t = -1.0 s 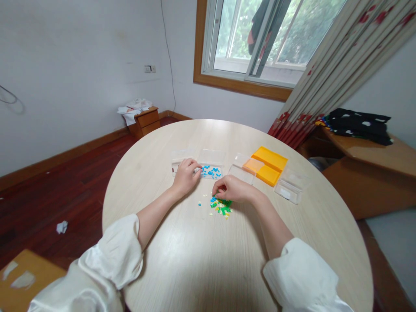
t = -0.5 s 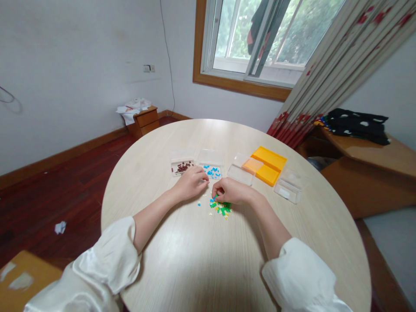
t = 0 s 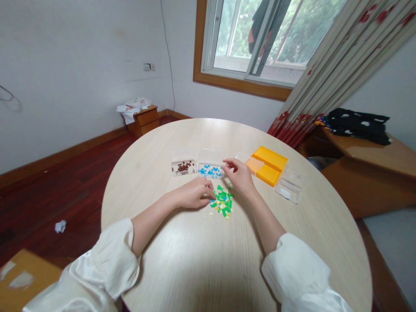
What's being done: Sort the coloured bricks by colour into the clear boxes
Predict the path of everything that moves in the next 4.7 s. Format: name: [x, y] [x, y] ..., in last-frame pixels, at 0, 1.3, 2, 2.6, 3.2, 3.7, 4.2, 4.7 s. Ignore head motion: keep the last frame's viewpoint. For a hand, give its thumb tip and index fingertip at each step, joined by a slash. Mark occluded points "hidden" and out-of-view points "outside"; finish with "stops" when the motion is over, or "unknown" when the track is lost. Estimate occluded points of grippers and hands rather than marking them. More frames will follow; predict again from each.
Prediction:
small blue brick: hidden [206, 209] [206, 209] [206, 209] [206, 209] [206, 209] [205, 210] [207, 193]
left hand: [210, 200]/[215, 202] [201, 170]/[204, 166] [201, 201]/[202, 202] [195, 202]/[200, 207] [199, 198]/[201, 201] [199, 167]/[200, 169] [200, 169]/[201, 171] [199, 171]/[199, 174]
right hand: [224, 166]/[222, 163] [216, 201]/[214, 204] [215, 202]/[213, 205] [219, 168]/[216, 169] [220, 180]/[215, 181] [216, 206]/[212, 208] [212, 209]/[208, 211] [213, 191]/[209, 196]

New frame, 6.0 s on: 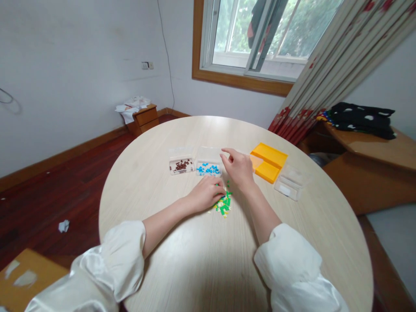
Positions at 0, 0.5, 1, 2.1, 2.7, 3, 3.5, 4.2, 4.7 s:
left hand: [224, 195]/[225, 198] [221, 196]/[224, 197] [218, 196]/[223, 198] [203, 175]/[203, 173] [196, 172]/[195, 170] [193, 173]/[193, 172] [188, 180]/[191, 180] [199, 184]/[201, 184] [213, 185]/[212, 188]
right hand: [223, 155]/[221, 151] [230, 162]/[228, 159] [255, 188]/[249, 184] [240, 187]/[239, 174] [238, 188]/[235, 175] [232, 191]/[229, 178] [232, 196]/[227, 181] [235, 203]/[224, 204] [233, 205]/[231, 204]

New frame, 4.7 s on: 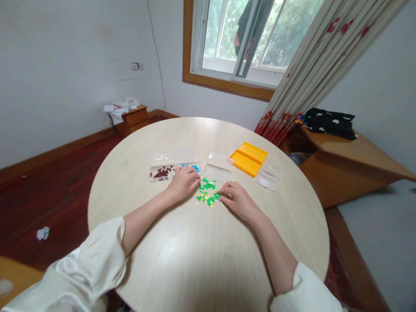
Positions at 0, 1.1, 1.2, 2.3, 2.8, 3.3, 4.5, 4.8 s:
long green brick: [218, 197] [222, 174] stops
left hand: [201, 179]/[200, 182] [198, 187]/[199, 189] [198, 187]/[199, 189] [200, 188]/[200, 188] [199, 187]/[198, 188] [196, 179]/[197, 181] [202, 176]/[199, 179] [198, 178]/[198, 183]
right hand: [219, 197]/[217, 196] [226, 175]/[226, 167] [224, 176]/[222, 171] [208, 190]/[205, 183] [210, 188]/[206, 186] [219, 182]/[214, 181] [219, 184]/[215, 185] [220, 180]/[218, 181]

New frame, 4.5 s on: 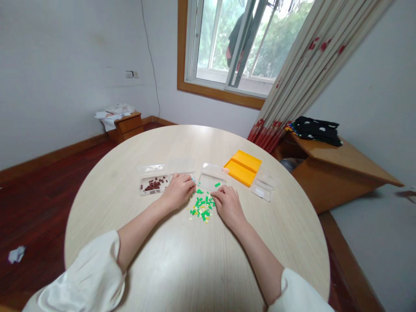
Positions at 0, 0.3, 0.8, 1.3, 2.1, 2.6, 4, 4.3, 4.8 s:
small green brick: hidden hidden hidden hidden hidden [200, 191] [199, 191] [199, 178] [201, 176]
left hand: [196, 188]/[193, 190] [192, 190]/[192, 195] [191, 192]/[194, 196] [192, 193]/[194, 197] [200, 181]/[203, 182] [199, 183]/[199, 186] [199, 194]/[197, 194] [198, 181]/[198, 179] [199, 178]/[200, 176]
right hand: [214, 196]/[210, 196] [215, 192]/[212, 193] [224, 185]/[223, 173] [214, 194]/[206, 192] [211, 195]/[209, 197] [219, 188]/[215, 188] [218, 186]/[213, 183] [207, 194]/[205, 193] [202, 198]/[200, 195]

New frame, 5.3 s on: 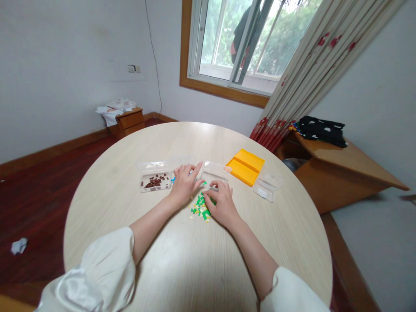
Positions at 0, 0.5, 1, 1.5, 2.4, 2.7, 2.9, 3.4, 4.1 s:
left hand: [203, 179]/[202, 165] [200, 188]/[200, 192] [201, 194]/[202, 198] [201, 184]/[201, 185] [205, 189]/[203, 190] [206, 189]/[206, 190] [206, 189]/[205, 189] [195, 185]/[192, 188] [191, 190]/[191, 194]
right hand: [205, 195]/[202, 195] [209, 194]/[206, 195] [211, 195]/[207, 195] [209, 194]/[208, 197] [207, 191]/[204, 191] [208, 189]/[206, 193] [218, 184]/[216, 185] [214, 197]/[213, 198] [218, 185]/[214, 185]

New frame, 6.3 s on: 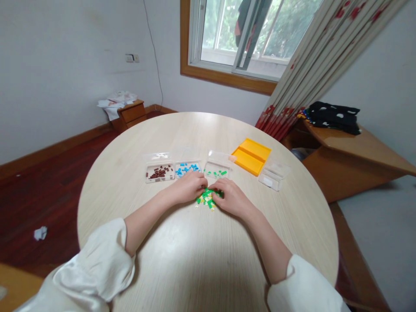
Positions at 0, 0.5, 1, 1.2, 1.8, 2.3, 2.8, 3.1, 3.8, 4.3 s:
right hand: [212, 194]/[208, 193] [214, 190]/[209, 192] [215, 191]/[210, 192] [215, 191]/[210, 193] [217, 196]/[209, 193] [216, 194]/[211, 194] [216, 193]/[211, 194] [218, 184]/[214, 183] [221, 179]/[215, 172] [210, 186]/[208, 181]

